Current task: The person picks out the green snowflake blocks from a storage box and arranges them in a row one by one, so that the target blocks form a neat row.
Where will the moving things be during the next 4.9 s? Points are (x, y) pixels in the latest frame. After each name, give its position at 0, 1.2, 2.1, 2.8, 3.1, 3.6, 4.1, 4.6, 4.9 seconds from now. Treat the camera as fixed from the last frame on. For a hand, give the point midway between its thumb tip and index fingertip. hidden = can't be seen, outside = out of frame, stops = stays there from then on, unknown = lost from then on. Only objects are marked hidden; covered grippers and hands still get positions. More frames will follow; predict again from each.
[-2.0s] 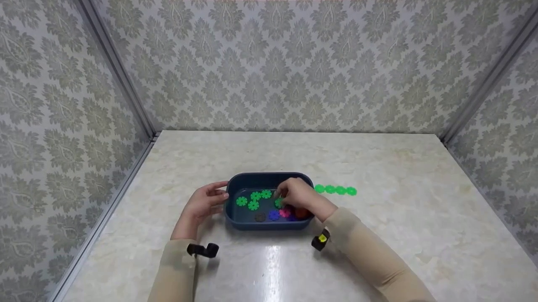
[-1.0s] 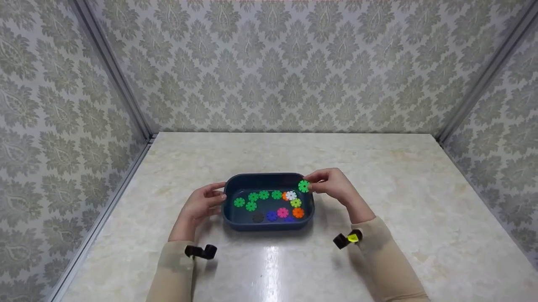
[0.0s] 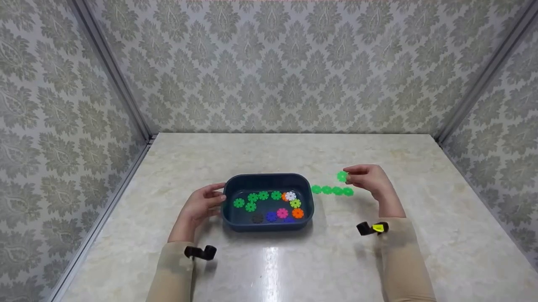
green snowflake block: (342, 176) (359, 190) stops
right hand: (340, 171) (357, 186) (358, 184) (341, 173) (331, 172) (303, 171) (275, 181) (270, 189) (267, 196)

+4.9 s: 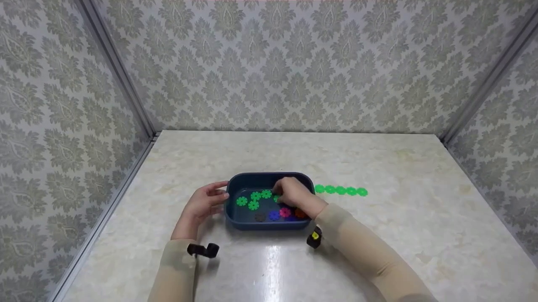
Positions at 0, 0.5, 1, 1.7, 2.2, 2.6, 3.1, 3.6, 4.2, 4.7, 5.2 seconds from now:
green snowflake block: (277, 199) (278, 200) (280, 201) (296, 188) (321, 181) (344, 179) (366, 183) (374, 188) stops
right hand: (270, 194) (271, 199) (275, 197) (293, 184) (318, 176) (341, 174) (362, 179) (371, 183) stops

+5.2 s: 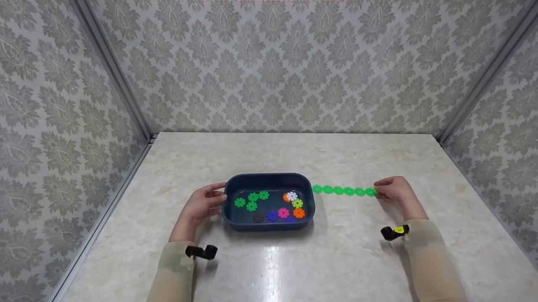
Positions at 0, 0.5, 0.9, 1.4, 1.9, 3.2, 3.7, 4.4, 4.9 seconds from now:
green snowflake block: (264, 195) (264, 195) (264, 195) (264, 195) (264, 195) (266, 199) (268, 202) (272, 200) (275, 194)
right hand: (370, 184) (362, 178) (349, 173) (326, 170) (294, 172) (259, 197) (260, 199) (265, 200) (270, 193)

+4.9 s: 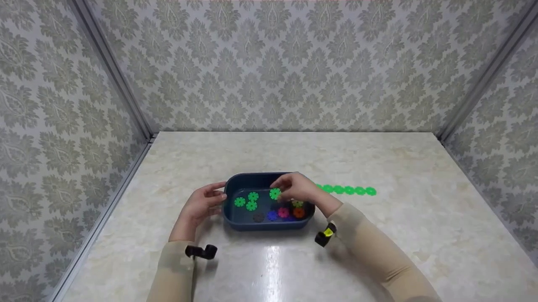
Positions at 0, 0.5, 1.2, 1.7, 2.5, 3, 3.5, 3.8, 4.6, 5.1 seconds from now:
green snowflake block: (275, 194) (285, 189) (307, 185) (328, 182) (365, 179) (378, 184) (382, 190) stops
right hand: (270, 192) (281, 187) (302, 183) (322, 179) (359, 176) (374, 181) (378, 186) (379, 187) (380, 182) (367, 174)

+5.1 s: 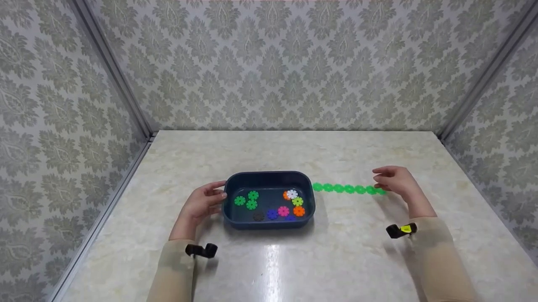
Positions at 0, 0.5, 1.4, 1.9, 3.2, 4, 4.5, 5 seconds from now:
green snowflake block: (253, 195) (253, 195) (253, 195) (253, 195) (260, 199) (264, 200) (267, 199) (274, 195)
right hand: (367, 172) (347, 169) (295, 175) (269, 181) (254, 195) (257, 199) (261, 198) (269, 193)

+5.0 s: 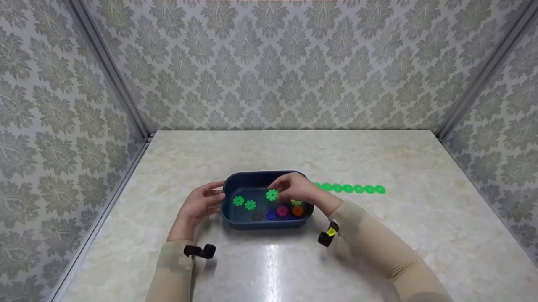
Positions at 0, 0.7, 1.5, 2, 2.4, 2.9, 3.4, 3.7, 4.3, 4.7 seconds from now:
green snowflake block: (272, 195) (302, 187) (342, 180) (366, 177) (380, 180) (393, 188) stops
right hand: (267, 193) (298, 184) (337, 178) (361, 174) (376, 176) (389, 183) (389, 186) (389, 186) (391, 183) (389, 180)

